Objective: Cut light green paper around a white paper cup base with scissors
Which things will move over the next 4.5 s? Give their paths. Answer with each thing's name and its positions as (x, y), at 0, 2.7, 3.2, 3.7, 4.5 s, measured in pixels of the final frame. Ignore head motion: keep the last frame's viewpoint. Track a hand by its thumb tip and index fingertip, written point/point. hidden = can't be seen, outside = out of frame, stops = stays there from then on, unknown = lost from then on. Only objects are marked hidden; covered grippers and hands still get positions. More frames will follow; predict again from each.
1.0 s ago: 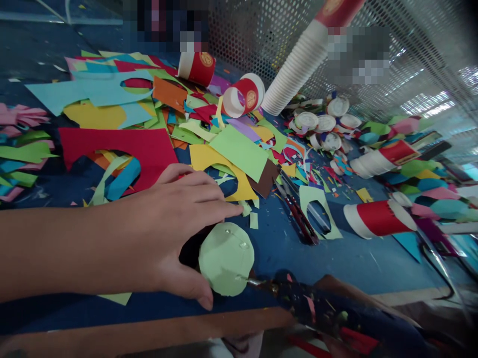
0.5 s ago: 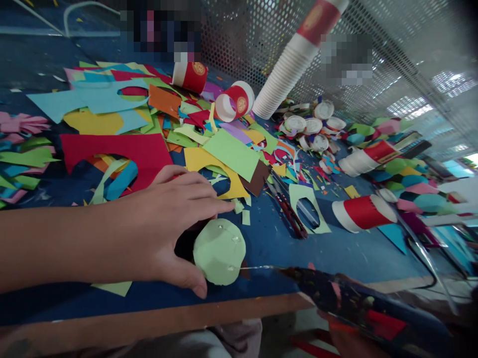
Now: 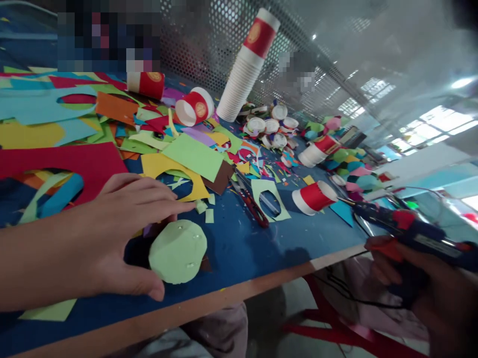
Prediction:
dark blue hot glue gun: (409, 237) (349, 251) hidden hidden hidden
right hand: (386, 230)/(377, 237) (346, 233)/(347, 262) unknown

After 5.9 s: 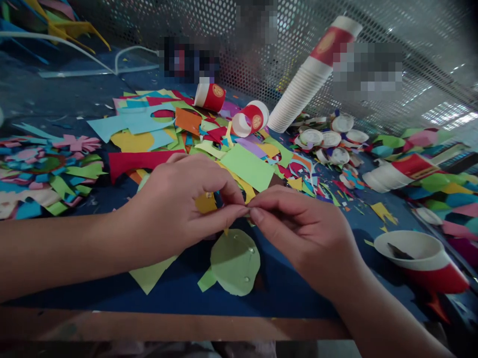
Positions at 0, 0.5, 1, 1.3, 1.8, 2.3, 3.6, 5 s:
small light green paper strip: (248, 209) (254, 214) (240, 232) hidden hidden hidden hidden hidden
left hand: (242, 203)/(234, 212) (236, 210)/(230, 221) unknown
right hand: (252, 209)/(243, 220) (259, 208)/(258, 216) (242, 221)/(246, 232) (242, 224)/(240, 231) (242, 226)/(236, 228) (244, 212)/(238, 220) (247, 203)/(242, 218) (252, 203)/(248, 221)

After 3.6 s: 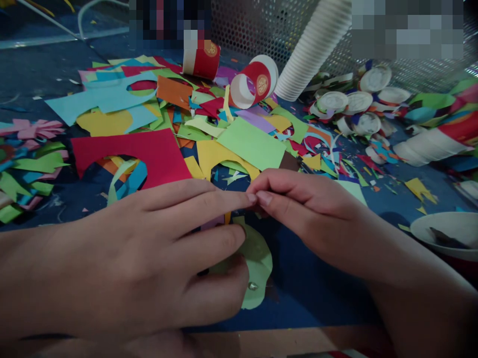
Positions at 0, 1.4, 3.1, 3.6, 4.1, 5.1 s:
small light green paper strip: hidden hidden (259, 209) (286, 221) (268, 250) (271, 249)
left hand: (223, 308)/(238, 269) (216, 285)/(263, 268) (209, 339)/(252, 227) (230, 304)/(235, 251) (256, 347)/(254, 277) (263, 356)/(257, 268)
right hand: (252, 191)/(247, 210) (259, 191)/(255, 214) (269, 210)/(259, 213) (286, 207)/(289, 221) (272, 236)/(274, 250) (269, 219)/(278, 243)

